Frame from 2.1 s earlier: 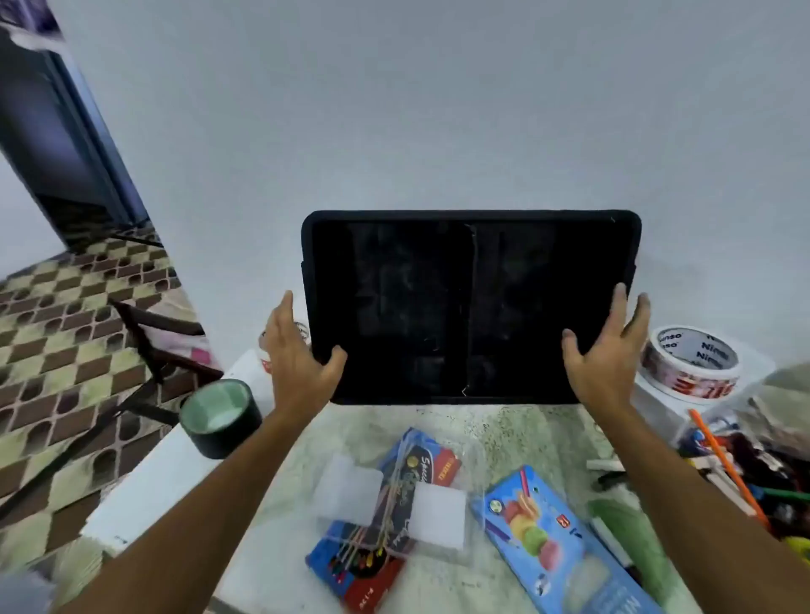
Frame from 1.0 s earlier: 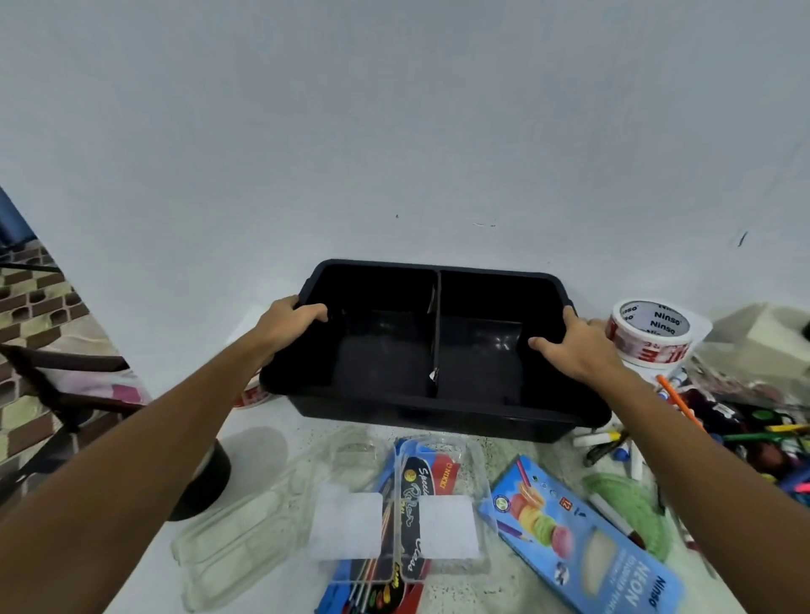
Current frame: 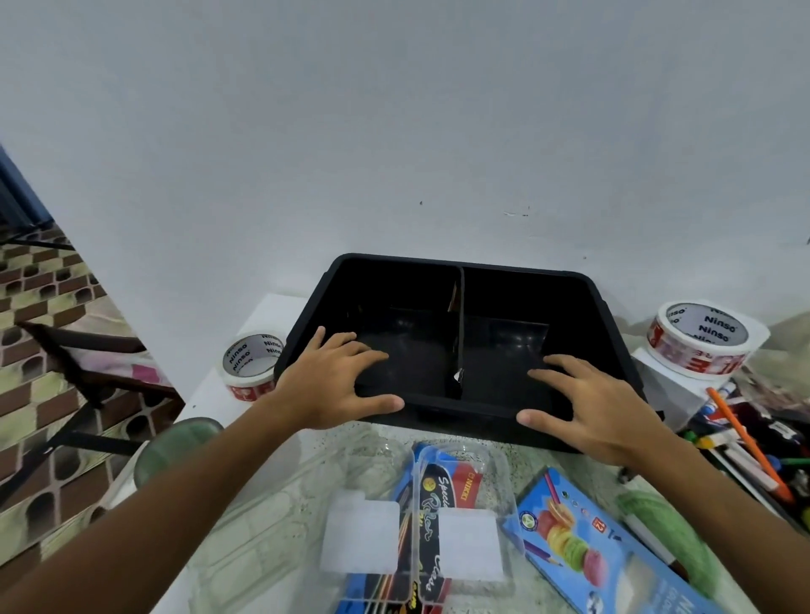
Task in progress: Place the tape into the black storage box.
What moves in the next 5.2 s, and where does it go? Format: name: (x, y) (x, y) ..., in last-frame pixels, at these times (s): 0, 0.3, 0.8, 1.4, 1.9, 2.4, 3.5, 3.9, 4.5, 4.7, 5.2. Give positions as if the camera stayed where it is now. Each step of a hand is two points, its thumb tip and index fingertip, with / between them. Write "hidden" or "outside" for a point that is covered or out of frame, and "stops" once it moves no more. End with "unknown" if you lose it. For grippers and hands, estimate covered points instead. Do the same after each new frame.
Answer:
white tape roll with red print: (253, 366) (253, 366) (253, 366) (253, 366) (247, 363) (331, 236) (421, 309) (415, 318) (396, 353) (394, 365) (399, 364)
black tape roll with green core: (175, 452) (175, 452) (175, 452) (196, 467) (165, 408) (252, 288) (375, 305) (375, 304) (363, 300) stops
left hand: (398, 398)/(386, 351) (400, 399)/(383, 354) (360, 428)/(343, 367) (211, 497)/(207, 402) (166, 432)/(184, 355) (254, 309)/(273, 245) (378, 327)/(386, 273) (376, 327)/(384, 274) (349, 332)/(364, 274) (337, 344)/(352, 287) (363, 371)/(390, 343)
right hand: (525, 415)/(526, 366) (525, 415)/(524, 369) (515, 421)/(510, 367) (241, 379)/(210, 332) (236, 384)/(205, 335) (316, 256)/(311, 175) (414, 324)/(399, 262) (414, 335)/(396, 268) (386, 371)/(380, 298) (375, 386)/(383, 319) (405, 311)/(381, 293)

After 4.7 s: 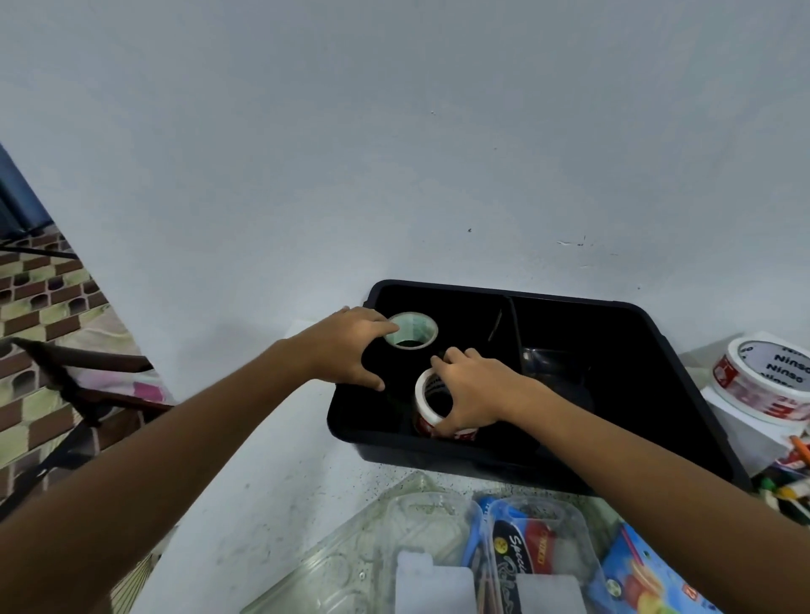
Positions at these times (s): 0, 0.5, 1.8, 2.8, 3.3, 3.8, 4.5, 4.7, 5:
white tape roll with red print: (444, 404) (452, 404) (430, 399) (414, 384) (417, 356) (419, 345) stops
black tape roll with green core: (411, 335) (410, 334) (417, 329) (469, 338) (469, 339) (471, 338) (478, 338) stops
left hand: (387, 384)/(398, 320) (418, 415)/(442, 382) (419, 419)/(399, 395) (419, 403)/(414, 351) (427, 372)/(419, 332) (429, 358)/(428, 330) (417, 394)/(397, 333) (414, 389)/(394, 330) (420, 377)/(405, 326)
right hand: (430, 431)/(431, 354) (455, 347)/(427, 325) (410, 355)/(435, 330) (476, 369)/(449, 310) (478, 369)/(452, 310) (477, 368)/(459, 319) (587, 381)/(604, 340) (593, 392)/(604, 354) (605, 390)/(608, 358)

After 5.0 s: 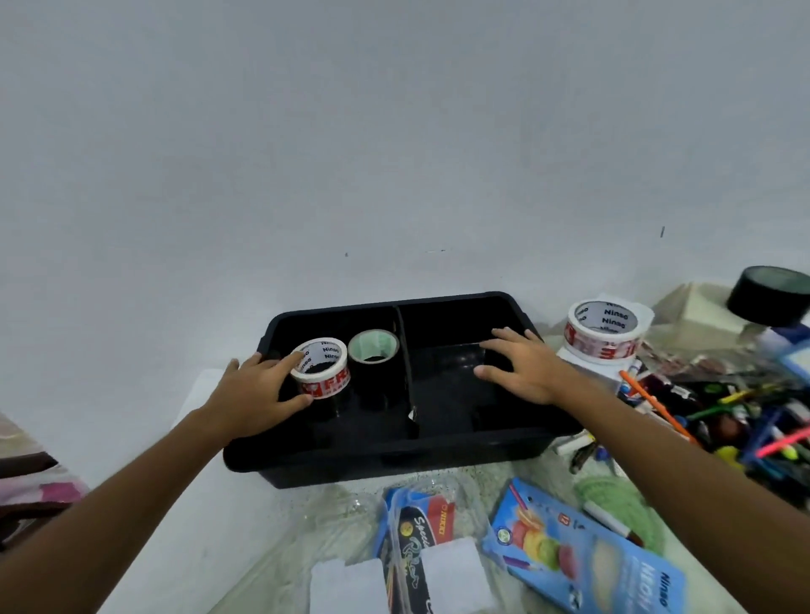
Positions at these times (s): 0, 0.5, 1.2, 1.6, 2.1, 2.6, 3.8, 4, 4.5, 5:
white tape roll with red print: (602, 329) (602, 329) (600, 332) (576, 307) (326, 347) (302, 409) (321, 418) (317, 417) stops
black tape roll with green core: (771, 295) (771, 295) (753, 300) (666, 276) (423, 289) (361, 361) (367, 395) (364, 392) (374, 393) (374, 393)
left hand: (314, 395)/(300, 352) (616, 345)/(591, 300) (635, 344)/(621, 297) (607, 319)/(603, 264) (353, 358)/(352, 297) (326, 422)/(328, 352) (330, 441)/(336, 371) (337, 433)/(335, 370) (350, 442)/(335, 410) (355, 446)/(336, 421)
right hand: (475, 368)/(479, 342) (693, 327)/(681, 301) (735, 293)/(736, 263) (650, 283)/(645, 242) (403, 319)/(394, 264) (347, 406)/(340, 329) (365, 427)/(353, 376) (351, 412)/(340, 364) (407, 430)/(414, 372) (468, 458)/(464, 425)

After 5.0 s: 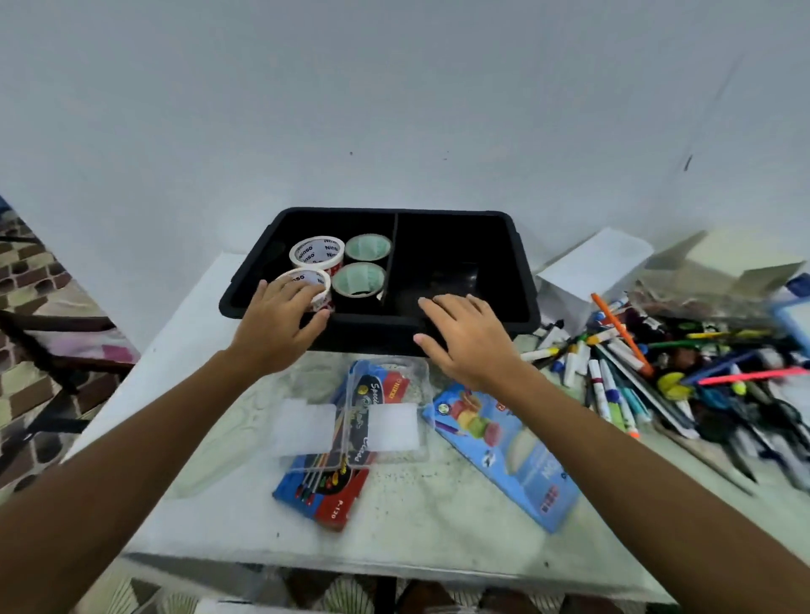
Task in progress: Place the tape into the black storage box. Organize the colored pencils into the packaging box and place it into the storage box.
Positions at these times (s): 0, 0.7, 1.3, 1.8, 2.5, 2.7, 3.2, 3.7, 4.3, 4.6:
blue and beige pencil packaging box: outside outside outside outside (662, 331) (611, 389) (667, 532) (663, 530) (689, 526) (726, 531)
left hand: (327, 313)/(318, 296) (703, 342)/(683, 311) outside outside (649, 378)/(598, 269) (616, 454)/(551, 327) (621, 512)/(573, 432) (606, 513)/(557, 456) (643, 546)/(599, 475) (689, 540)/(627, 455)
right hand: (420, 335)/(429, 316) (794, 384)/(802, 344) outside outside (712, 402)/(681, 309) (665, 467)/(614, 365) (711, 605)/(667, 502) (696, 570)/(678, 490) (740, 523)/(703, 482) outside/(784, 494)

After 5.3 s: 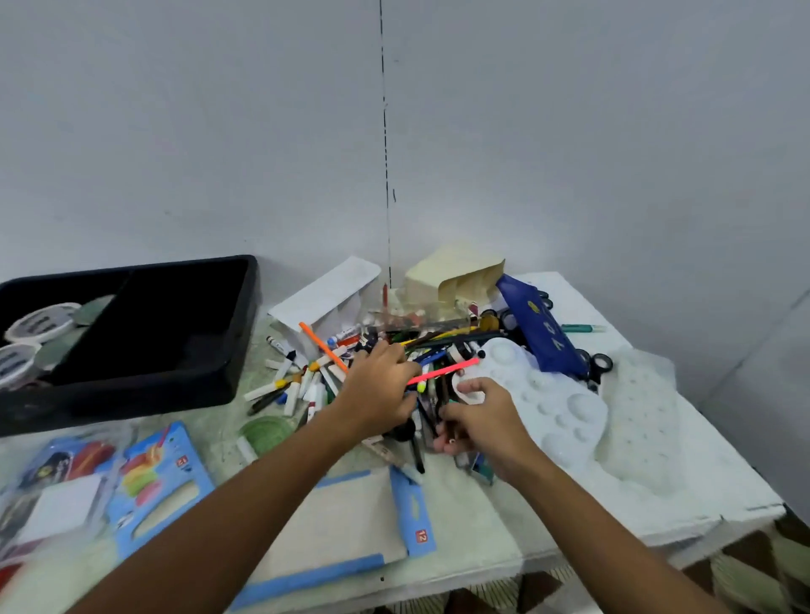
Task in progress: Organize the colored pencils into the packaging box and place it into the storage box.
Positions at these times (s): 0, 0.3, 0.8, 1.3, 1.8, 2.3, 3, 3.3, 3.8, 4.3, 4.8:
neon pink pencil: (443, 371) (447, 374) (468, 383) (489, 409) (444, 401) (477, 398) (423, 367) (405, 360) (358, 368) (365, 394) (365, 399)
brown pencil: (451, 411) (501, 423) (491, 371) (510, 389) (456, 376) (500, 374) (455, 344) (434, 326) (372, 376) (368, 416) (369, 404)
blue pencil: (428, 360) (428, 360) (428, 360) (413, 367) (424, 380) (460, 395) (411, 367) (396, 359) (347, 384) (354, 395) (357, 402)
dark navy pencil: hidden hidden hidden hidden hidden (412, 360) (391, 378) (386, 360) (334, 378) (241, 479) (241, 479)
left hand: (412, 391)/(411, 376) (422, 374)/(416, 374) (459, 395)/(452, 399) (398, 372)/(396, 371) (407, 382)/(413, 386) (398, 361)/(391, 369) (332, 370)/(365, 385) (314, 366)/(377, 359) (311, 396)/(376, 379) (343, 422)/(369, 419) (296, 420)/(309, 414)
right hand: (443, 413)/(456, 393) (507, 444)/(489, 435) (474, 351)/(462, 359) (492, 375)/(478, 373) (432, 357)/(424, 370) (476, 361)/(459, 361) (418, 340)/(412, 327) (390, 321)/(377, 310) (343, 356)/(332, 342) (336, 388)/(331, 386) (358, 374)/(347, 367)

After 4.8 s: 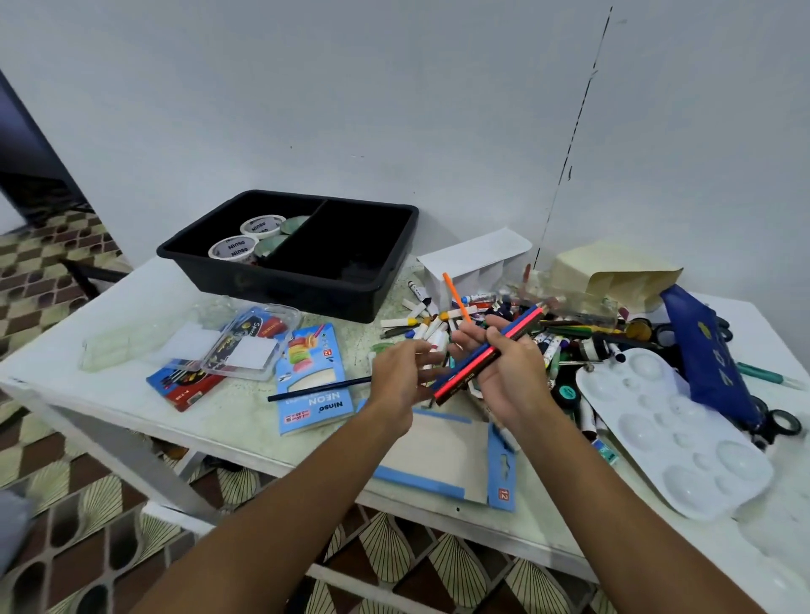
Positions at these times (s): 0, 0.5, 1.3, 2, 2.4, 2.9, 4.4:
neon pink pencil: (489, 352) (438, 369) (442, 324) (485, 323) (456, 375) (427, 432) (409, 455)
brown pencil: (491, 358) (439, 377) (444, 330) (488, 329) (459, 380) (424, 447) (408, 465)
blue pencil: (481, 352) (431, 364) (435, 314) (477, 316) (455, 366) (426, 424) (410, 448)
dark navy pencil: (321, 387) (350, 395) (382, 325) (463, 310) (448, 363) (415, 418) (388, 430)
left hand: (423, 349)/(434, 349) (353, 398)/(354, 388) (352, 302)/(370, 324) (452, 360)/(459, 375) (428, 402)/(423, 426) (365, 422)/(359, 434) (343, 467)/(359, 424)
right hand: (489, 328)/(480, 319) (430, 340)/(422, 337) (426, 294)/(427, 293) (464, 295)/(458, 287) (494, 289)/(545, 247) (391, 432)/(389, 438) (417, 423)/(400, 420)

